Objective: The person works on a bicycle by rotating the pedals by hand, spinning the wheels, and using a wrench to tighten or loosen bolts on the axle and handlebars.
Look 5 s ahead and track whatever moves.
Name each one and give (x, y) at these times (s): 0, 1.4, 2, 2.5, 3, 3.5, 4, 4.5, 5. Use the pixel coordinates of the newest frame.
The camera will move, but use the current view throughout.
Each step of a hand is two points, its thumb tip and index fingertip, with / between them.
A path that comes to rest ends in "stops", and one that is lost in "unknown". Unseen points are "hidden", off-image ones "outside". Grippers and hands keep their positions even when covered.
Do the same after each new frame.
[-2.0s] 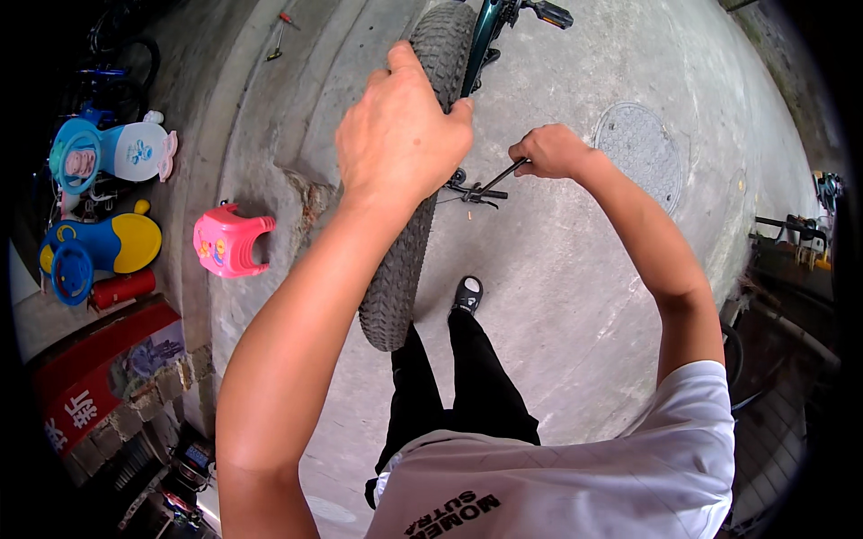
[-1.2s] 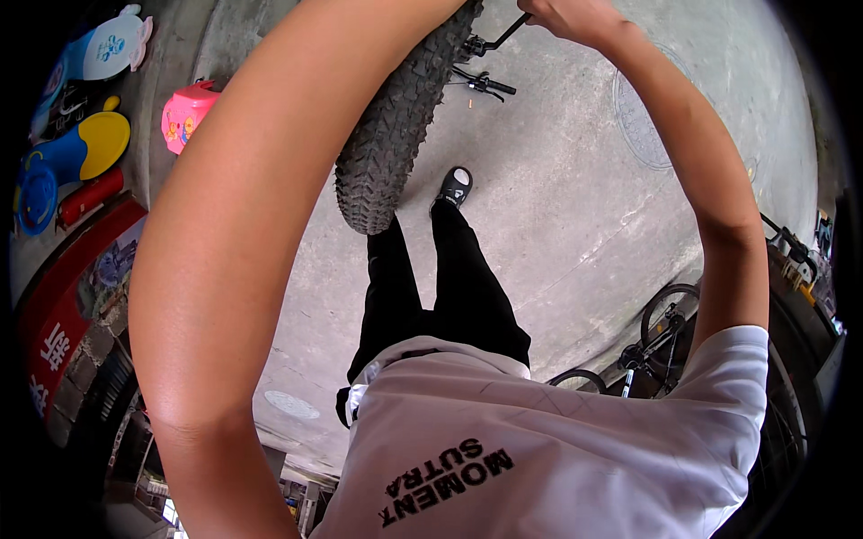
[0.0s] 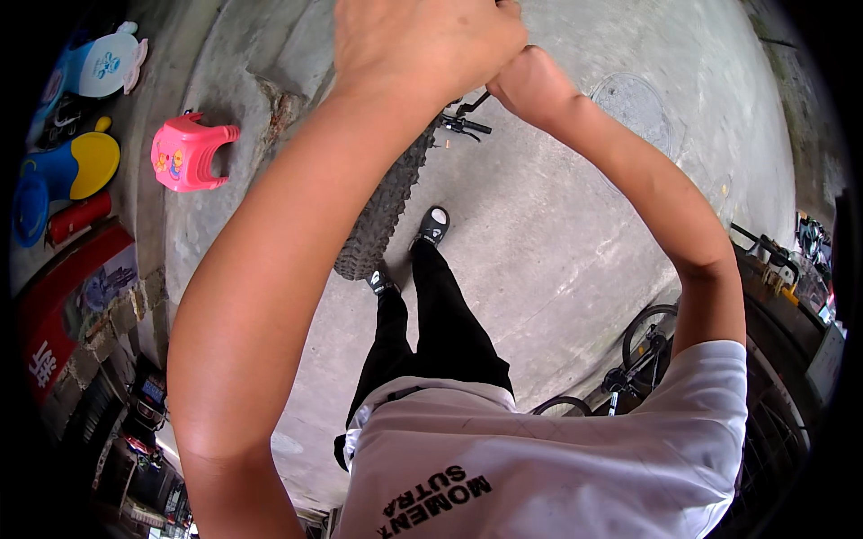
black offset ring wrench: (480, 100) (477, 68) (482, 79) (486, 76) (490, 73) (494, 70) hidden (337, 131) (378, 113)
bicycle front wheel with knobby tire: (402, 148) (449, 52) outside outside outside outside (343, 18) (359, 85) (403, 90)
left hand: (516, 1)/outside (474, 24)/outside (455, 105)/outside (474, 124)/(422, 10) (478, 139)/(429, 19) (494, 83)/outside (223, 113)/(301, 68) (334, 142)/(338, 145) (376, 140)/(376, 114)
right hand: (513, 86)/(518, 88) (491, 11)/(487, 22) (492, 30)/(494, 38) (510, 44)/(506, 51) (511, 35)/(505, 40) (506, 16)/(488, 16) (498, 2)/outside (381, 18)/(388, 6) (410, 8)/(405, 8)

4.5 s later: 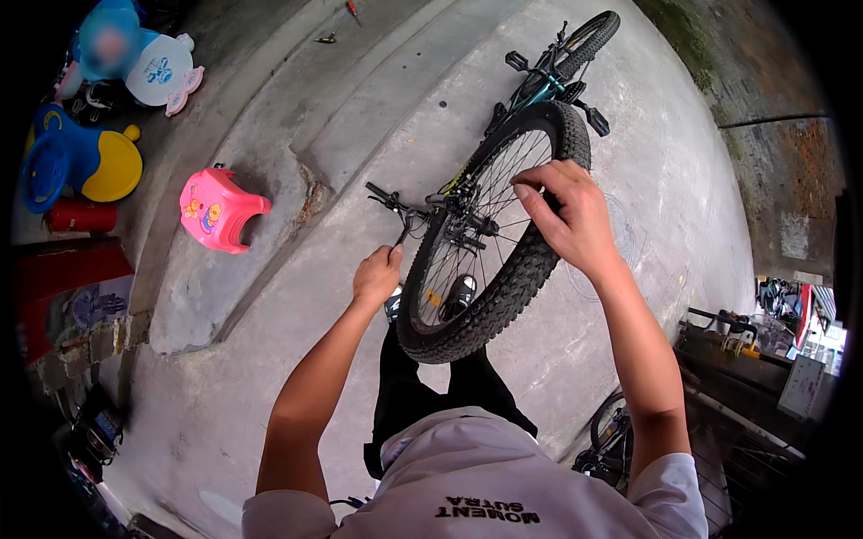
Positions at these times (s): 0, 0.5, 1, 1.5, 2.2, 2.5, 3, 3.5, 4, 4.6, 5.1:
black offset ring wrench: (399, 240) (431, 230) (438, 234) (435, 237) (436, 240) (434, 239) (429, 239) (331, 274) (317, 414) (466, 394) (462, 391)
bicycle front wheel with knobby tire: (489, 232) (497, 234) (498, 230) (499, 216) (502, 214) (503, 217) (495, 229) (493, 234) (358, 219) stops
left hand: (398, 249)/(396, 251) (427, 253)/(428, 231) (438, 245)/(424, 256) (435, 248)/(422, 263) (435, 251)/(422, 267) (430, 249)/(417, 263) (430, 248)/(415, 262) (334, 287)/(330, 305) (327, 422)/(326, 437) (477, 396)/(474, 409) (474, 396)/(469, 409)
right hand: (525, 200)/(526, 191) (531, 192)/(527, 189) (533, 184)/(529, 181) (531, 196)/(528, 190) (537, 193)/(533, 186) (545, 186)/(542, 175) (568, 170)/(587, 150) (477, 299)/(502, 268) (504, 307)/(505, 302) (467, 262)/(474, 244) (468, 263)/(475, 247)

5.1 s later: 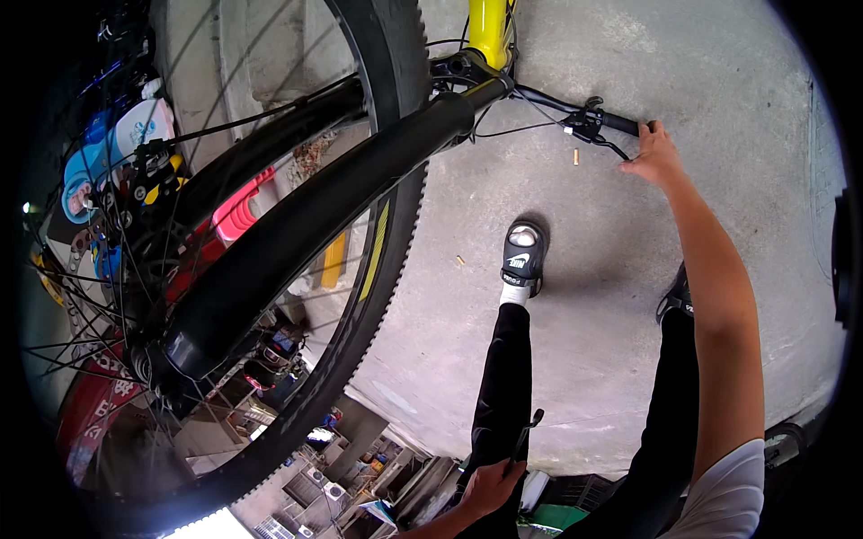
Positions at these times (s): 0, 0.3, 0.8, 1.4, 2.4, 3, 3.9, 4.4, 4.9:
black offset ring wrench: (520, 442) (531, 437) (530, 433) (429, 462) hidden hidden hidden (447, 407) (374, 362)
bicycle front wheel with knobby tire: (169, 283) (169, 283) (169, 283) (169, 283) (189, 305) (198, 263) (97, 429) (97, 429) (131, 456)
left hand: (524, 464)/(512, 474) (531, 461)/(518, 472) (528, 459)/(516, 468) (443, 469)/(438, 462) (194, 508)/(206, 491) (199, 516)/(219, 502) (478, 416)/(488, 416) (431, 437)/(435, 434) (354, 382)/(363, 384)
right hand: (629, 167)/(644, 129) (650, 144)/(648, 119) (655, 147)/(654, 124) (642, 141)/(643, 123) (647, 142)/(647, 125) (644, 144)/(645, 127) (732, 361)/(743, 335) unknown

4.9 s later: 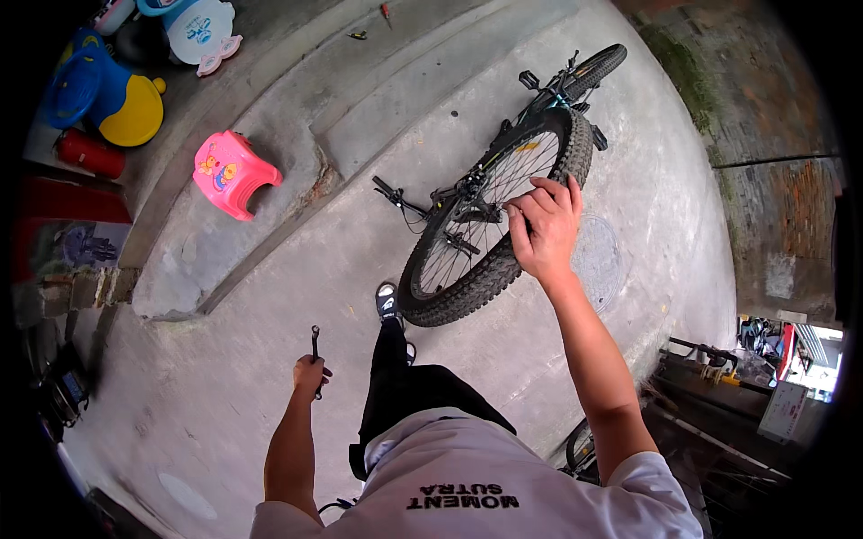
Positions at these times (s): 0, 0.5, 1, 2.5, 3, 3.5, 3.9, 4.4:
black offset ring wrench: (316, 357) (288, 392) (263, 297) (297, 156) (290, 113) (355, 57) (357, 64) (357, 64)
yellow and black T-handle hex key: (359, 34) (359, 34) (359, 34) (359, 34) (359, 34) (359, 34) (353, 52) (308, 78)
bicycle front wheel with knobby tire: (494, 218) (487, 225) (501, 208) (511, 188) (508, 187) (498, 228) (508, 257) (524, 148)
left hand: (320, 360)/(323, 365) (282, 404)/(282, 404) (257, 314)/(257, 318) (280, 177)/(270, 182) (277, 127)/(266, 132) (334, 79)/(334, 71) (346, 64)/(349, 59) (303, 100)/(302, 92)
right hand: (514, 210)/(516, 208) (523, 228)/(527, 207) (554, 179)/(587, 157) (555, 212)/(591, 205) (562, 207)/(597, 210) (599, 236)/(627, 263) (630, 268)/(659, 280) (575, 138)/(604, 165)

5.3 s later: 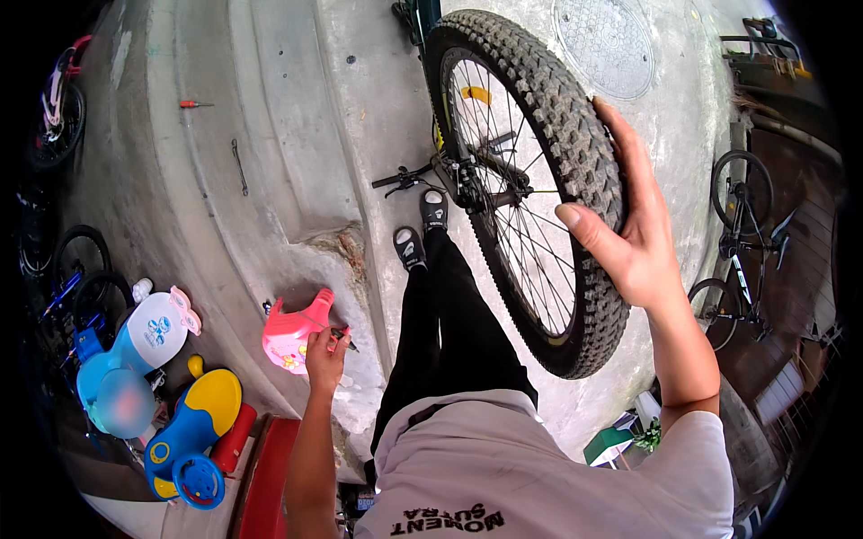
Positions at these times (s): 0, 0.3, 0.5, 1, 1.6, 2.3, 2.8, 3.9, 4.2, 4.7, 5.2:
yellow and black T-handle hex key: (337, 340) (341, 354) (344, 356) (360, 337) (411, 355) (531, 364) (596, 148) (519, 151) stops
bicycle front wheel with knobby tire: (526, 191) (522, 200) (535, 195) (531, 212) (489, 206) stops
left hand: (348, 339)/(338, 332) (346, 341)/(338, 351) (350, 344)/(342, 353) (371, 330)/(368, 333) (415, 339)/(392, 340) (552, 327)/(526, 337) (585, 154)/(575, 142) (550, 221)/(544, 227) (545, 225)/(537, 232) (537, 218)/(528, 225) (535, 222)/(528, 226)
right hand: (566, 209)/(603, 109) (586, 295)/(646, 218) (590, 330)/(647, 282) (581, 269)/(639, 211) (612, 244)/(608, 177) (680, 211)/(676, 204) (652, 99)/(642, 106) (482, 174)/(483, 178) (482, 168)/(483, 173) (477, 175)/(478, 181) (480, 174)/(482, 181)

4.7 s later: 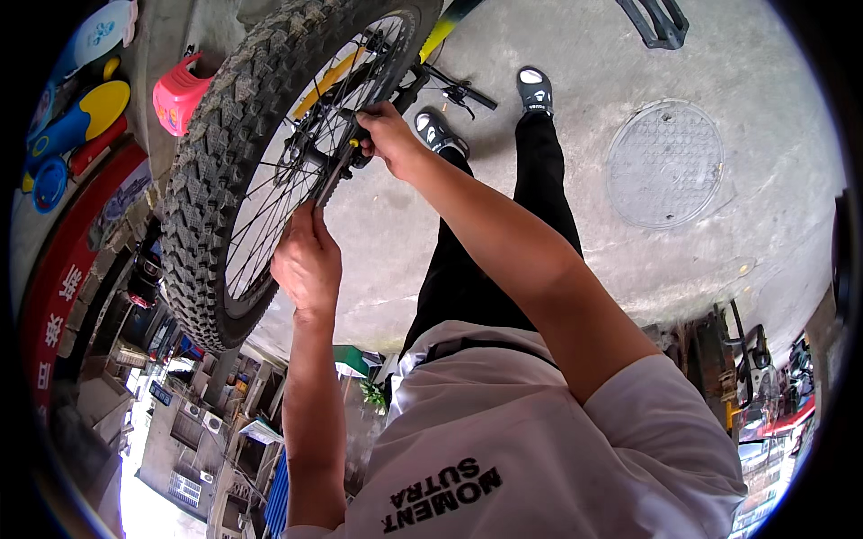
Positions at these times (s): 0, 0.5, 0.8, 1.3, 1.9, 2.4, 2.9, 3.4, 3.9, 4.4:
right hand: (358, 115)/(360, 118) (354, 118)/(356, 123) (353, 115)/(356, 118) (354, 115)/(359, 118) (355, 119)/(358, 123) (351, 117)/(355, 119) (348, 119)/(353, 120) (351, 121)/(353, 123) (338, 151)/(351, 147) (339, 154)/(356, 151)

